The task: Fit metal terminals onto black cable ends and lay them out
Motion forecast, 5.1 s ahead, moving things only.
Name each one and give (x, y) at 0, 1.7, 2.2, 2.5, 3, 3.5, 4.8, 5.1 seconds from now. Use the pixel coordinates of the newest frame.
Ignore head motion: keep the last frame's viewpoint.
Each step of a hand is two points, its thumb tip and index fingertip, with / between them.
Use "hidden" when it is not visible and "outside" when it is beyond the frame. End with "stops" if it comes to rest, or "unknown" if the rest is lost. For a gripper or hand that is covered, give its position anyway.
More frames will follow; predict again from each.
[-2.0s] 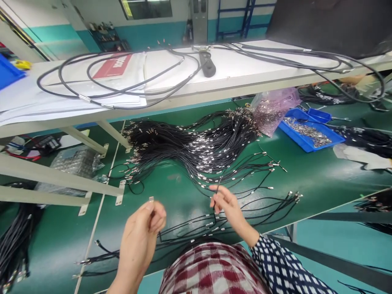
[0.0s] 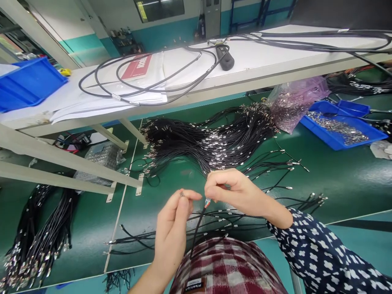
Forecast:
black cable with metal terminals: (196, 232) (218, 225) hidden hidden hidden hidden hidden hidden
black cable with metal terminals: hidden hidden (218, 197) (230, 192) (223, 180) (218, 225) (220, 200) (191, 208)
left hand: (187, 199)/(199, 201) (138, 212)/(133, 230) (206, 195)/(209, 201) (209, 189)/(215, 195) (201, 197)/(205, 203) (174, 172)/(181, 173) (113, 194)/(120, 197) (186, 214)/(194, 224)
right hand: (203, 192)/(212, 204) (283, 187)/(285, 198) (222, 200)/(221, 201) (233, 194)/(233, 195) (224, 179)/(226, 179) (234, 235)/(239, 237) (238, 195)/(239, 200) (221, 189)/(216, 193)

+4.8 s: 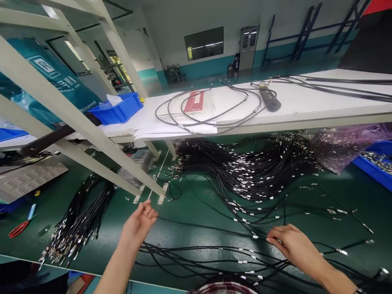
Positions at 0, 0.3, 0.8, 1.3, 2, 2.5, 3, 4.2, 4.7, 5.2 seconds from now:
black cable with metal terminals: (248, 235) (219, 235) (232, 238) (235, 242) (237, 244) (237, 265) (236, 266) (220, 250) (213, 258) (233, 257)
left hand: (151, 198)/(156, 202) (217, 240)/(223, 254) (234, 242)/(239, 250) (232, 244)/(241, 252) (235, 247)/(242, 254) (236, 242)/(241, 249) (237, 243)/(241, 250) unknown
right hand: (268, 236)/(269, 243) (252, 223)/(245, 226) (231, 222)/(238, 232) (232, 218)/(246, 239) (234, 229)/(251, 241) (230, 223)/(250, 232) (227, 222)/(247, 232) (275, 227)/(277, 230) (256, 222)/(257, 223) (242, 233)/(243, 233)

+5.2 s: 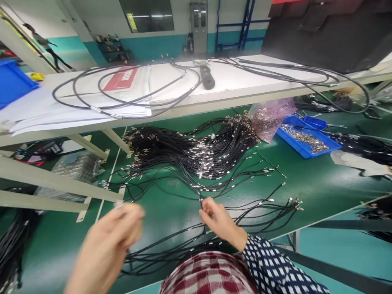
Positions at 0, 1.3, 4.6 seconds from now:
black cable with metal terminals: (195, 235) (185, 233) hidden
right hand: (202, 211)/(202, 211) (184, 202)/(194, 211) (240, 223)/(238, 231)

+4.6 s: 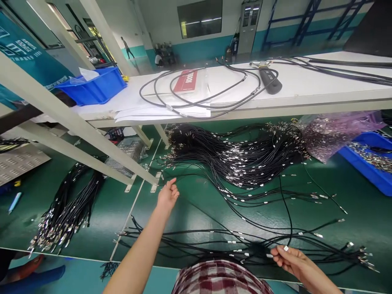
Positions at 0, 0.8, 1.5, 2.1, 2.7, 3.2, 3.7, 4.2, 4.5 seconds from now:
black cable with metal terminals: (260, 251) (223, 223) (227, 228) (230, 235) (219, 225) (257, 241) (215, 233) (226, 207) (225, 217)
right hand: (275, 246)/(269, 253) (227, 205)/(230, 215) (229, 206)/(237, 229) (230, 216)/(239, 240) (222, 204)/(225, 220) (261, 197)/(257, 200) (212, 244)/(213, 257) (241, 194)/(236, 202) (231, 191)/(238, 212)

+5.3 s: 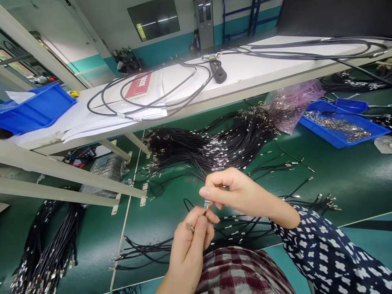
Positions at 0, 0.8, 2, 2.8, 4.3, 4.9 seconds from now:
black cable with metal terminals: (203, 214) (202, 209) (211, 212) (220, 231) hidden hidden
black cable with metal terminals: hidden hidden hidden hidden (207, 211) (208, 220)
left hand: (205, 213)/(216, 224) (203, 208)/(213, 221) (114, 207)/(132, 206) (138, 221)/(137, 234) (211, 217)/(219, 221) (204, 230)/(208, 207)
right hand: (200, 193)/(217, 206) (204, 201)/(208, 205) (299, 152)/(300, 161) (295, 188)/(297, 187) (214, 186)/(217, 193) (206, 198)/(221, 207)

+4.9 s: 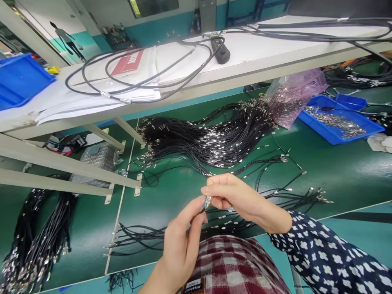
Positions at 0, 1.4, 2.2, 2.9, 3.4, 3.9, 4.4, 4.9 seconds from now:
black cable with metal terminals: (203, 212) (185, 220) (198, 201) (201, 219) (206, 230) hidden hidden hidden
black cable with metal terminals: hidden hidden hidden hidden (239, 195) (235, 193) (231, 185) (230, 189)
left hand: (199, 222)/(203, 199) (181, 162)/(194, 159) (203, 200)/(212, 203) (195, 216)/(208, 194) unknown
right hand: (201, 190)/(217, 200) (197, 246)/(197, 243) (199, 175)/(209, 192) (203, 173)/(215, 188) (341, 168)/(345, 184) (243, 188)/(246, 187) (235, 183)/(234, 187) (242, 195)/(237, 196)

